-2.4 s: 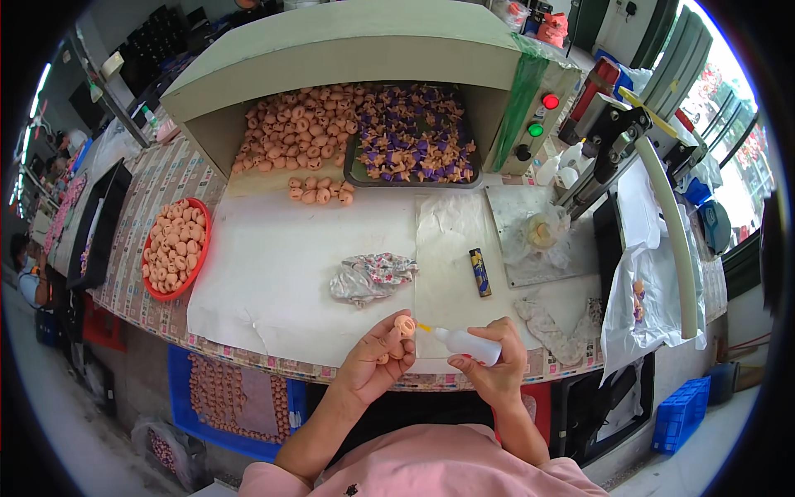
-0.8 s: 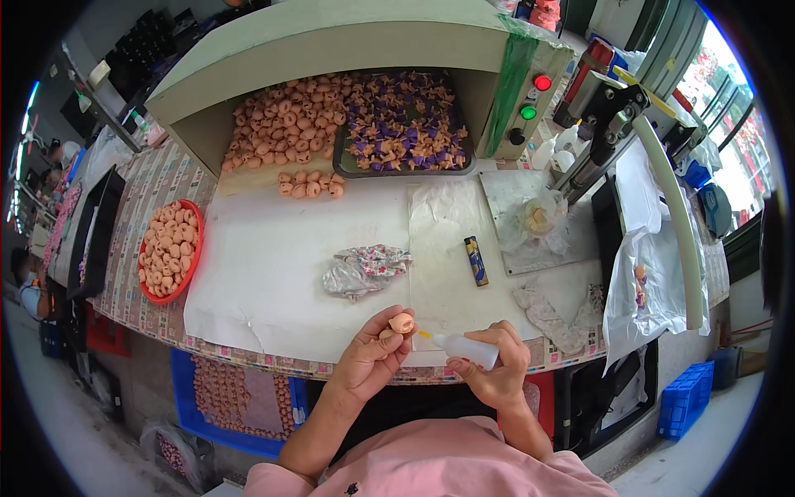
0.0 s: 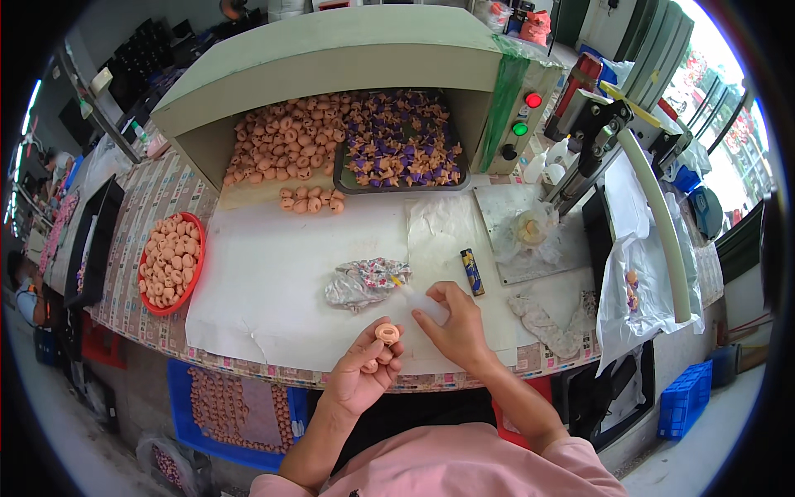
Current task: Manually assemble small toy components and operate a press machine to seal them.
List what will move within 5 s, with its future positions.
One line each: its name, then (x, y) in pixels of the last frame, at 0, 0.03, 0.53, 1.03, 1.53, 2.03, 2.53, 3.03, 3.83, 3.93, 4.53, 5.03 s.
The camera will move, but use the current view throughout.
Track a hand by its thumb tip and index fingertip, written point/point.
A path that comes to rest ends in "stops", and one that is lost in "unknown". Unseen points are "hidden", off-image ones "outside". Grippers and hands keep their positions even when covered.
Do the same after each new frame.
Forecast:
cream press lever: (661, 214) (661, 214) (661, 214) (661, 214) (661, 214) (661, 214) (687, 196) (581, 63) (581, 63) (581, 63) (581, 63) (698, 99)
peach doll head: (388, 334) (384, 334) (365, 344) (363, 327) (409, 340) (426, 345) (417, 344) (410, 356) (516, 294) (543, 268) (567, 241) (567, 243)
peach doll head: (369, 367) (366, 367) (347, 375) hidden hidden hidden hidden hidden hidden hidden hidden hidden
purple and peach doll body: hidden hidden hidden (399, 282) (427, 336) (443, 343) (424, 332) (407, 341) (512, 279) (540, 254) hidden hidden
left hand: (379, 346)/(385, 319) (376, 346)/(384, 320) (353, 353)/(364, 328) (349, 333)/(365, 311) (405, 347)/(410, 332) (421, 352)/(423, 340) (410, 346)/(417, 339) (402, 359)/(415, 347) (519, 295)/(515, 292) (550, 270)/(541, 269) (567, 244)/(563, 230) (566, 246)/(561, 231)
right hand: (423, 312)/(438, 294) (420, 309)/(433, 291) (416, 171)/(418, 156) (400, 281)/(392, 267) (430, 343)/(426, 326) (440, 355)/(440, 335) (674, 215)/(673, 199) (628, 217)/(626, 205) (669, 313)/(669, 304) (672, 313)/(672, 302) (675, 229)/(677, 212) unknown

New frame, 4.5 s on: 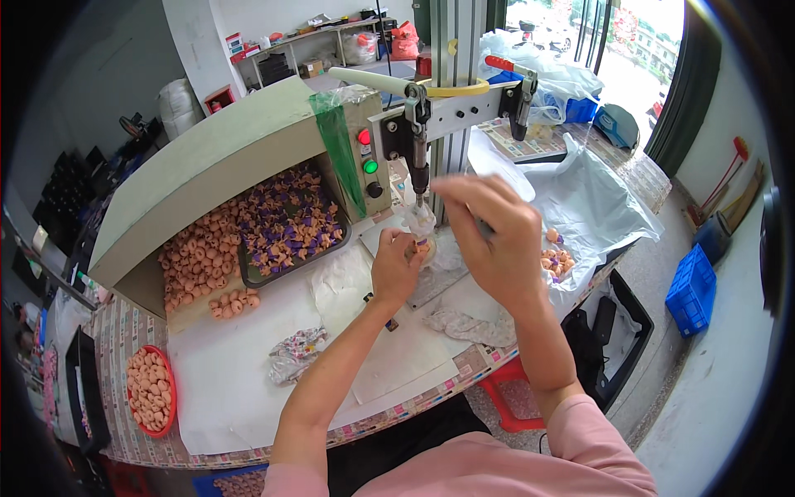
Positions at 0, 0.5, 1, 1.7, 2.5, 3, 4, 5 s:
white glue bottle with yellow nozzle: (340, 343) (340, 343) (340, 343) (340, 343) (382, 366) (383, 367) (394, 372) (331, 335)
cream press lever: (370, 80) (459, 38) (466, 55) (494, 176) stops
peach doll head: hidden hidden hidden (310, 371) (296, 384) (299, 386) (305, 384) (278, 401)
left hand: (422, 253)/(413, 242) (424, 254)/(414, 243) (415, 250)/(407, 243) (305, 378)/(318, 362) (290, 391)/(295, 376) (294, 392)/(298, 378) (308, 396)/(300, 379) (272, 410)/(273, 392)
right hand: (459, 201)/(445, 184) (551, 10)/outside outside (338, 341)/(331, 323) (326, 389)/(337, 367) (329, 389)/(337, 365) (340, 387)/(349, 366) (283, 327)/(278, 317)

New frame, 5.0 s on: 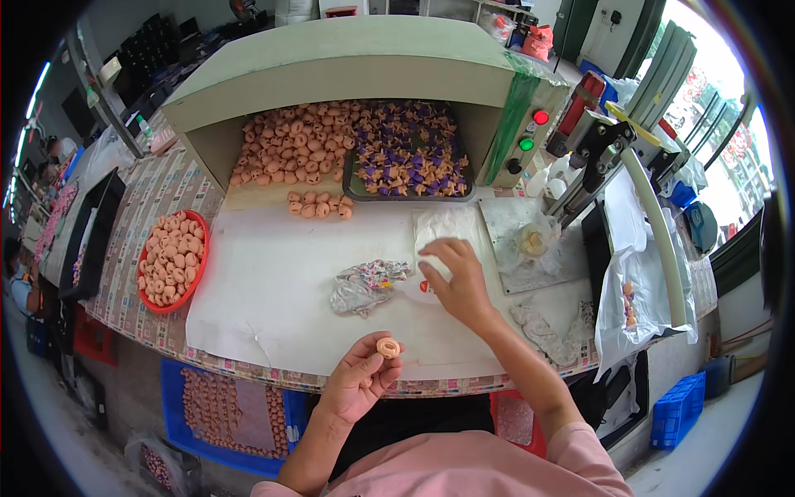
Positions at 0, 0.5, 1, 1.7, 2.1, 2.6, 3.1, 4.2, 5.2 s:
cream press lever: (661, 229) (661, 229) (661, 229) (661, 229) (661, 229) (619, 78) (589, 87) (589, 87) (687, 142)
peach doll head: (388, 348) (379, 357) (391, 334) (440, 363) (452, 362) (455, 366) (479, 368) (568, 270) (576, 257)
purple and peach doll body: hidden hidden hidden hidden hidden (590, 244) (570, 255) (684, 304) hidden
purple and peach doll body: hidden hidden (418, 331) (459, 359) (467, 355) (457, 352) (476, 354) (568, 258) hidden
left hand: (376, 356)/(383, 335) (366, 365)/(375, 343) (378, 340)/(388, 321) (433, 364)/(438, 357) (442, 361)/(449, 353) (446, 368)/(450, 355) (471, 374)/(477, 352) (568, 275)/(562, 270) (573, 257)/(571, 243)
right hand: (428, 267)/(427, 254) (406, 174)/(407, 168) (413, 343)/(407, 327) (459, 367)/(454, 354) (489, 351)/(490, 335) (684, 124)/(681, 107) (569, 264)/(575, 256) (661, 326)/(665, 318) (737, 150)/(728, 129)

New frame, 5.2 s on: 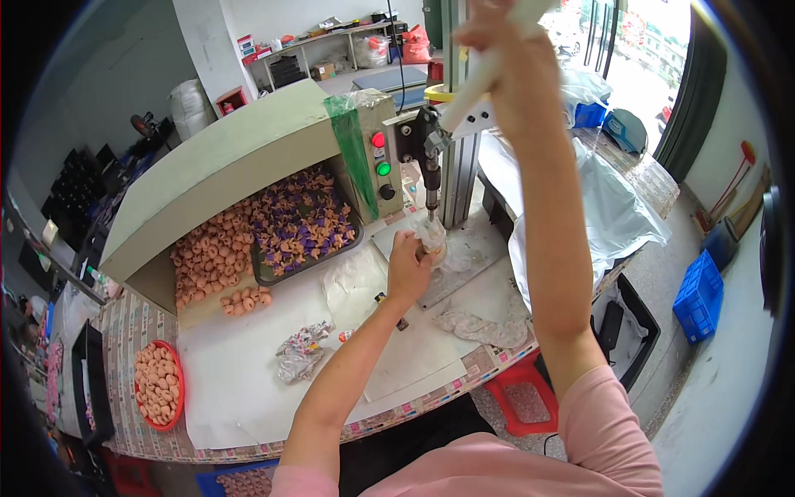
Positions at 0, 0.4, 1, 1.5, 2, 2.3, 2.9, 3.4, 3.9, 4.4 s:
white glue bottle with yellow nozzle: (344, 338) (344, 338) (344, 338) (390, 354) (398, 372) (393, 377) (387, 379) (397, 382) (396, 386) (398, 379)
cream press lever: (487, 70) (499, 190) (506, 173) stops
peach doll head: hidden hidden (279, 401) (288, 390) (301, 387) stops
left hand: (425, 256)/(417, 244) (375, 288)/(373, 274) (270, 403)/(275, 387) (281, 395)/(285, 380) (298, 392)/(301, 377) (297, 392)/(294, 378) (303, 395)/(297, 379) (304, 395)/(295, 384) (312, 399)/(296, 387) (309, 400)/(293, 389)
right hand: (464, 37)/(450, 26) (521, 288)/(534, 221) (316, 353)/(315, 332) (333, 372)/(341, 358) (333, 391)/(344, 372) (328, 395)/(339, 373) (327, 394)/(335, 375) (334, 398)/(347, 376) (337, 400)/(347, 378) (338, 392)/(348, 374)

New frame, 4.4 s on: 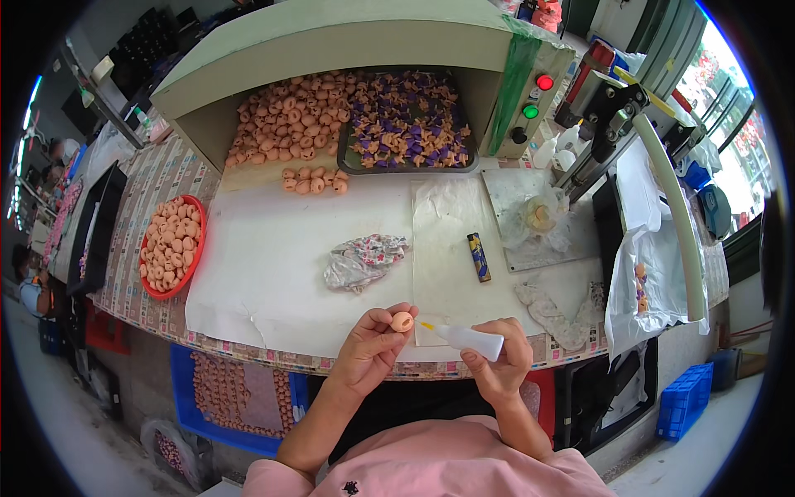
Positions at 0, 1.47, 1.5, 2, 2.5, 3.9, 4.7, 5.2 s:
white glue bottle with yellow nozzle: (475, 342) (412, 278) stops
peach doll head: hidden hidden hidden hidden hidden (580, 224) (702, 276) (702, 276)
peach doll head: (401, 322) (330, 325) (331, 322) (381, 321) (411, 342) (448, 330) (563, 215) (578, 223)
purple and peach doll body: hidden (383, 154) (381, 171) (401, 319) (427, 343) (451, 316) (561, 202) hidden
left hand: (401, 340)/(388, 321) (317, 331)/(323, 310) (317, 326)/(324, 307) (365, 323)/(380, 304) (399, 339)/(410, 322) (436, 336)/(445, 313) (567, 220)/(560, 212) (572, 230)/(573, 213)
right hand: (460, 349)/(480, 331) (387, 169)/(381, 154) (382, 184)/(378, 171) (407, 332)/(396, 314) (434, 345)/(423, 334) (574, 233)/(582, 219) (656, 297)/(657, 288) (679, 117)/(703, 106)

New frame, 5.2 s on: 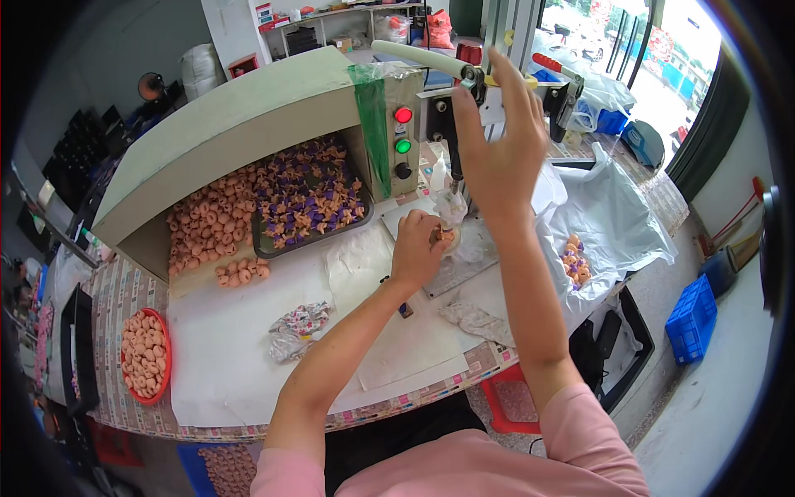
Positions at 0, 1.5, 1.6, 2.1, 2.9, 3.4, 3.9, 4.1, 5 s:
white glue bottle with yellow nozzle: (333, 332) (333, 332) (333, 332) (333, 332) (390, 351) (377, 367) stops
handful of peach doll heads: (230, 273) (231, 279) (231, 286) (229, 328) (332, 376) (342, 382) stops
left hand: (442, 244)/(435, 229) (228, 292)/(220, 276) (227, 300)/(221, 283) (202, 316)/(204, 303) (280, 368)/(292, 350) (289, 363)/(312, 358) (289, 361)/(312, 359) (294, 362)/(312, 357) (303, 365)/(316, 351)
right hand: (463, 96)/(493, 63) (371, 361)/(362, 357) (368, 360)/(359, 357) (326, 343)/(317, 324) (337, 372)/(346, 350) (332, 384)/(346, 357) (339, 378)/(351, 355) (345, 379)/(356, 357) (352, 375)/(365, 354)

